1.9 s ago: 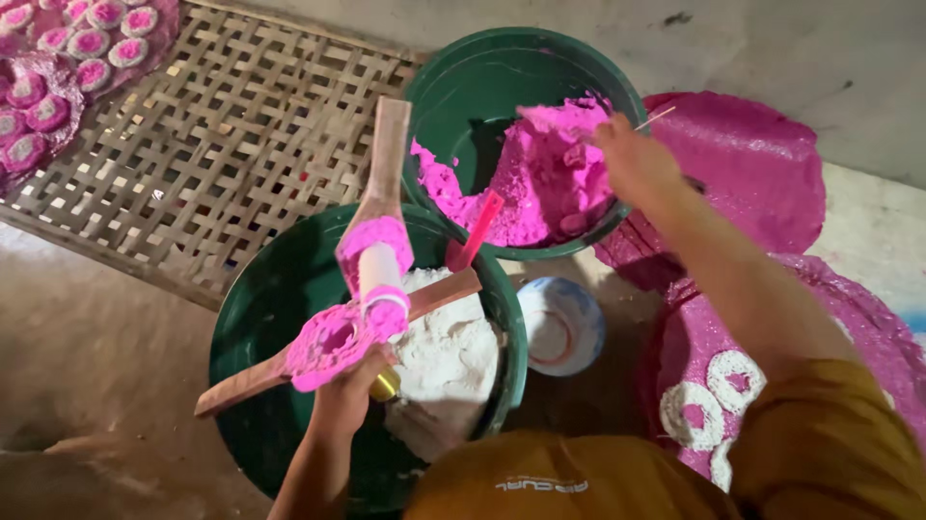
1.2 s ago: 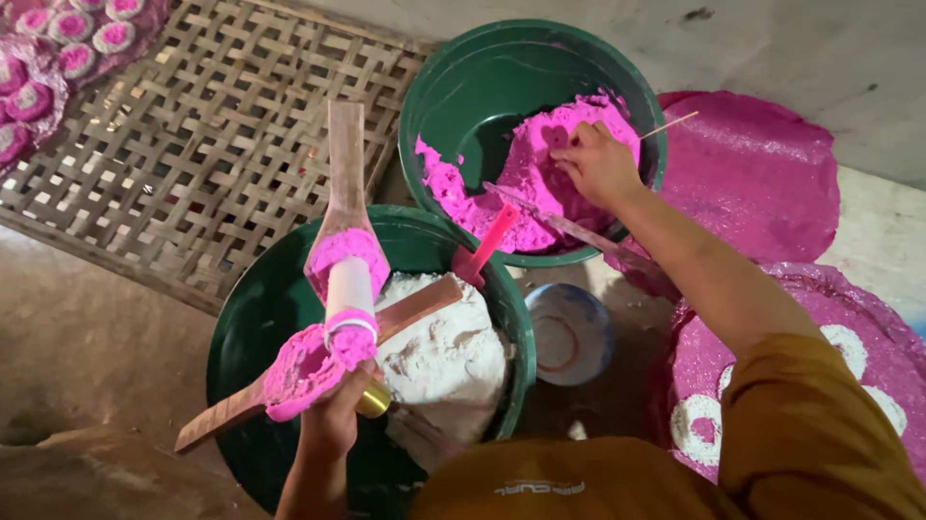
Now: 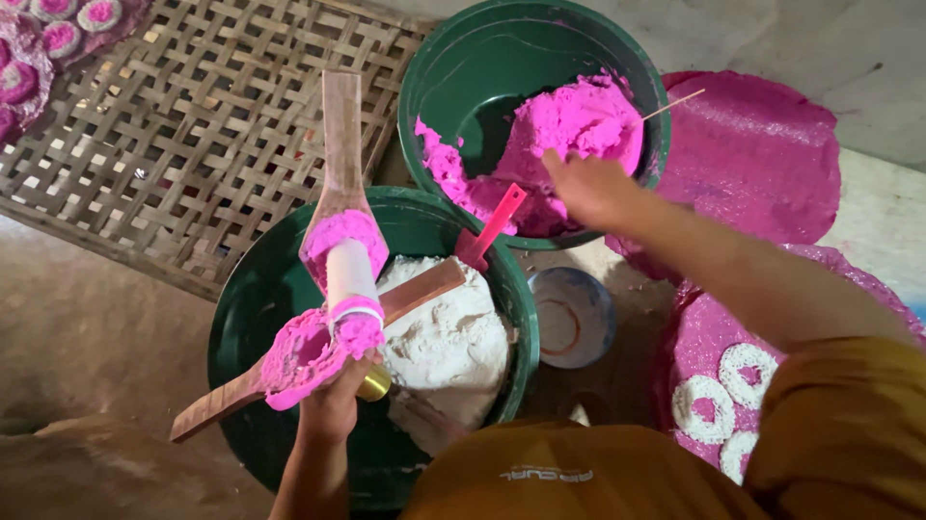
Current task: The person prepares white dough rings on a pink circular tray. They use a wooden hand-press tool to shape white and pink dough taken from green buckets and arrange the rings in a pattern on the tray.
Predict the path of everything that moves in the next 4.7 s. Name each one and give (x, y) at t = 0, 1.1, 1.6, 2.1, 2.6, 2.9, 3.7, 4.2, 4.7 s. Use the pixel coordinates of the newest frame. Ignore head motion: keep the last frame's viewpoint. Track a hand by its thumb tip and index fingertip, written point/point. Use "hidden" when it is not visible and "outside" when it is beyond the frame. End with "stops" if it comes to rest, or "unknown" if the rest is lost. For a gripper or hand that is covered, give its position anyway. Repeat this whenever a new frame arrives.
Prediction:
wooden hand press with pink dough and brass nozzle: (333, 311) (339, 300) (499, 226) (547, 272) (493, 194) (512, 182) (582, 37) (566, 32) (553, 75)
long wooden-handled knife with pink dough: hidden (579, 234) (732, 220) (701, 314) (571, 287) (602, 231) (640, 143) (697, 104) (691, 131)
left hand: (366, 352)/(366, 338) (375, 330)/(374, 316) (507, 270)/(486, 229) (561, 310)/(565, 252) (502, 244)/(474, 187) (518, 211)/(491, 153) (570, 55)/(556, 18) (540, 43)/outside (543, 115)/(519, 100)
right hand: (568, 191)/(559, 165) (594, 248)/(568, 227) (789, 279)/(755, 264) (629, 343)/(617, 315) (597, 356)/(581, 300) (633, 295)/(624, 241) (656, 186)/(643, 166) (733, 123)/(710, 109) (701, 164)/(691, 137)

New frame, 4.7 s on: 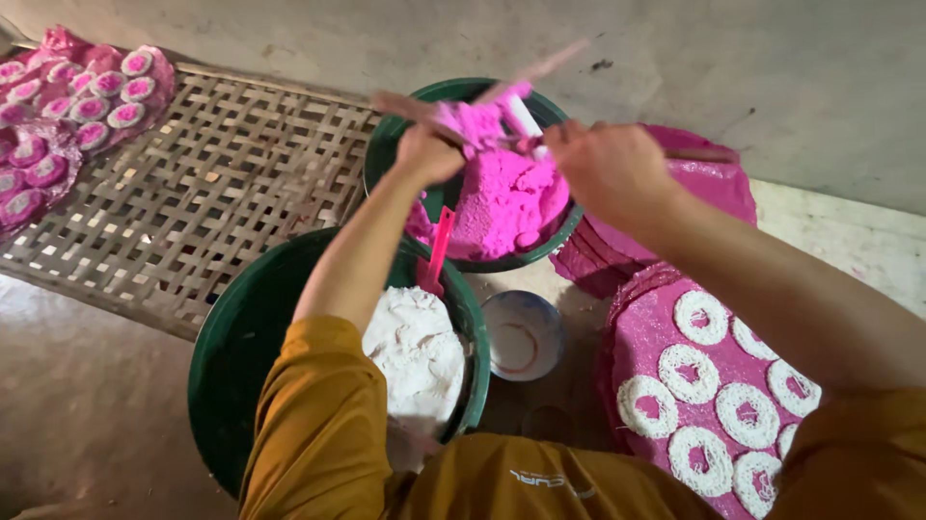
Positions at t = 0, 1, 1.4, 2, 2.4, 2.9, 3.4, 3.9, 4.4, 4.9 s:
wooden hand press with pink dough and brass nozzle: (477, 116) (487, 125) (456, 96) (483, 80) (471, 81) (403, 60) (644, 307) (746, 450) (897, 444) (824, 377)
long wooden-handled knife with pink dough: (579, 146) (593, 138) (565, 120) (548, 152) (557, 158) (537, 196) (531, 223) stops
left hand: (471, 146)/(453, 137) (476, 128)/(490, 83) (466, 114)/(448, 83) (495, 113)/(479, 54) (484, 118)/(461, 64) (441, 85)/(436, 82) (565, 354)/(583, 302) (734, 491)/(750, 445) (840, 427)/(918, 349) (710, 271)/(750, 270)
right hand: (575, 162)/(567, 144) (566, 155)/(560, 140) (586, 145)/(580, 124) (552, 163)/(540, 152) (559, 167)/(546, 155) (545, 202)/(539, 188) (868, 244)/(802, 179) (801, 493)/(891, 480) outside/(848, 482) (896, 414)/(817, 429)

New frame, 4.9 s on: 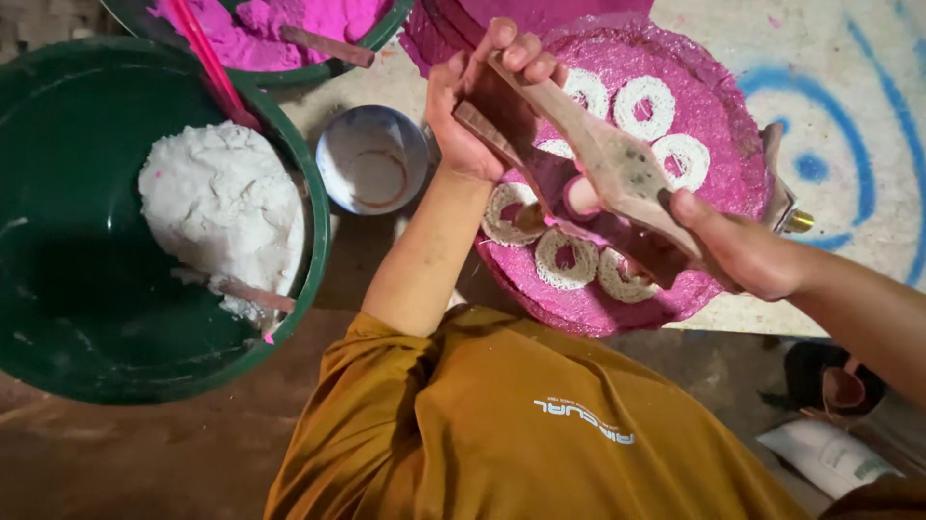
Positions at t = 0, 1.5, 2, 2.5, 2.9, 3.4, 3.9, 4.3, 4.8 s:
wooden hand press with pink dough and brass nozzle: (608, 173) (618, 94) (633, 70) (650, 112) (694, 171) (690, 189) (647, 207) (637, 209) (708, 219)
left hand: (456, 59)/(501, 47) outside outside unknown
right hand: (682, 199)/(627, 232) (684, 135)/(660, 177) (696, 102)/(688, 165) (711, 152)/(678, 197) (753, 204)/(725, 259) (735, 219)/(714, 258) (711, 233)/(702, 281) (700, 227)/(690, 269) (770, 248)/(758, 303)

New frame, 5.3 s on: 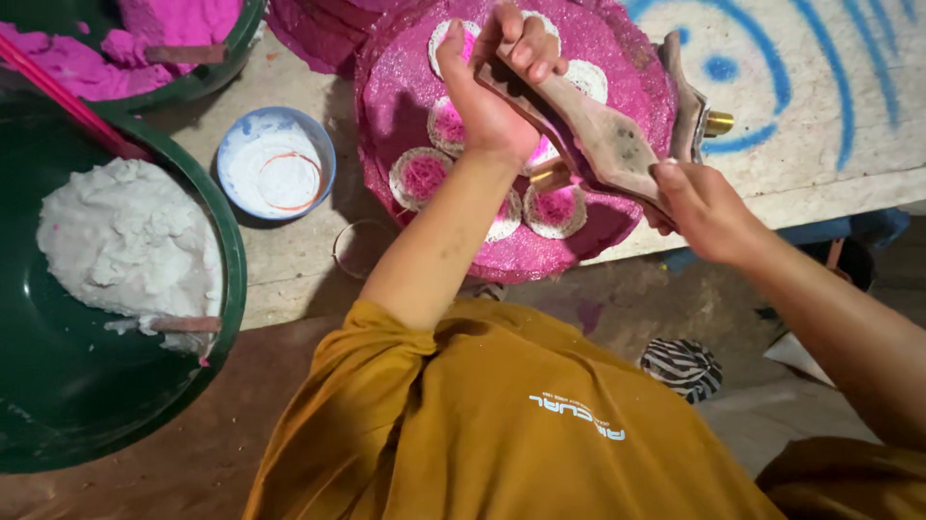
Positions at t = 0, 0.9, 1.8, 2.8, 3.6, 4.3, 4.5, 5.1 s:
wooden hand press with pink dough and brass nozzle: (605, 144) (641, 106) (540, 260) outside outside outside outside outside
long wooden-handled knife with pink dough: (179, 55) (179, 55) (179, 55) (179, 55) (152, 25) (0, 188) outside outside
left hand: (462, 20)/(512, 48) outside/(554, 20) (573, 306)/(587, 282) outside outside outside outside outside
right hand: (668, 160)/(659, 212) (700, 130)/(696, 160) (631, 296)/(640, 243) (137, 172)/(80, 193) (138, 45)/(145, 47) outside outside outside

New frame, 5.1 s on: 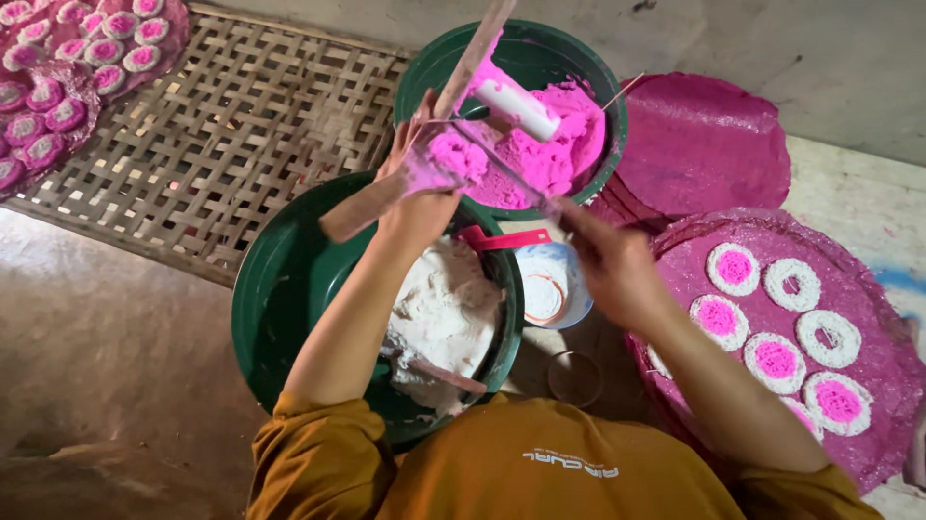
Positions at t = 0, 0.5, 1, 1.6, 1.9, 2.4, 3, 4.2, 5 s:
wooden hand press with pink dough and brass nozzle: (451, 142) (461, 130) (435, 125) (483, 138) (472, 193) (509, 178) (717, 361) outside outside
long wooden-handled knife with pink dough: (547, 205) (533, 225) (569, 220) (592, 218) (607, 233) (562, 179) (525, 134) stops
pink round tray with dough rings: (774, 354) (774, 354) (774, 354) (774, 354) (774, 354) (774, 354) (774, 354) (759, 325) (838, 321)
left hand: (464, 173)/(441, 118) (465, 160)/(452, 113) (455, 152)/(416, 92) (467, 151)/(439, 87) (470, 202)/(472, 150) (496, 246)/(514, 220) (658, 397)/(704, 357) (648, 359)/(645, 331) (823, 221)/(897, 236)
right hand: (574, 242)/(564, 201) (558, 246)/(548, 211) (589, 250)/(577, 224) (621, 241)/(611, 212) (574, 238)/(548, 205) (641, 106)/(627, 28) (771, 443)/(781, 383) outside outside/(899, 433)

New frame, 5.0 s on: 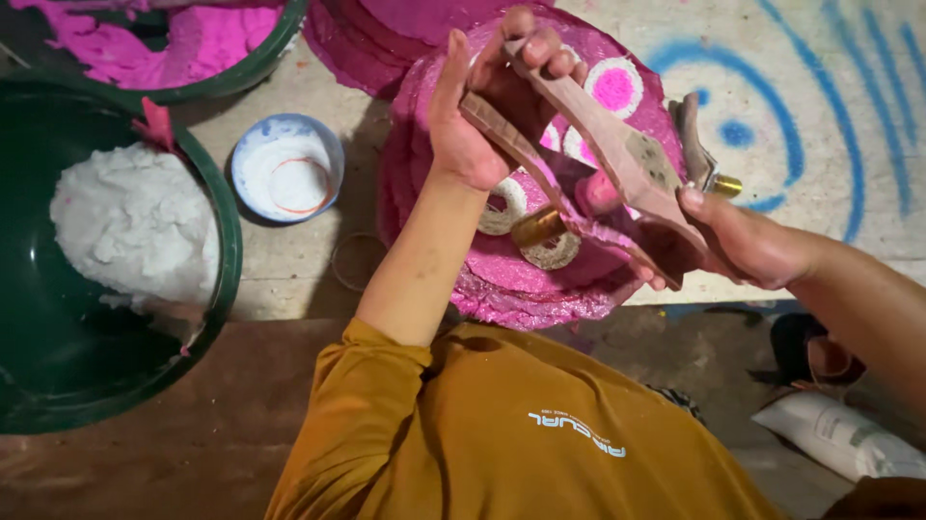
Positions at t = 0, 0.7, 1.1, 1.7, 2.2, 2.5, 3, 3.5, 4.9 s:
wooden hand press with pink dough and brass nozzle: (608, 181) (544, 156) (580, 169) (613, 190) (784, 102) (784, 184) (772, 203) stops
pink round tray with dough rings: (538, 162) (538, 162) (538, 162) (538, 162) (538, 162) (538, 162) (538, 162) (528, 162) outside
left hand: (442, 37)/(524, 31) (390, 57)/(423, 71) (438, 73)/(470, 59) (486, 86)/(513, 102) (412, 119)/(438, 102) (411, 218)/(403, 202) (415, 206)/(389, 165) (411, 203)/(404, 158) (847, 28)/outside
right hand: (687, 193)/(638, 245) (596, 162)/(607, 218) (658, 175)/(633, 235) (668, 202)/(668, 256) (815, 178)/(756, 170) (768, 218)/(802, 234) (697, 169)/(718, 145) (634, 115)/(648, 105) outside

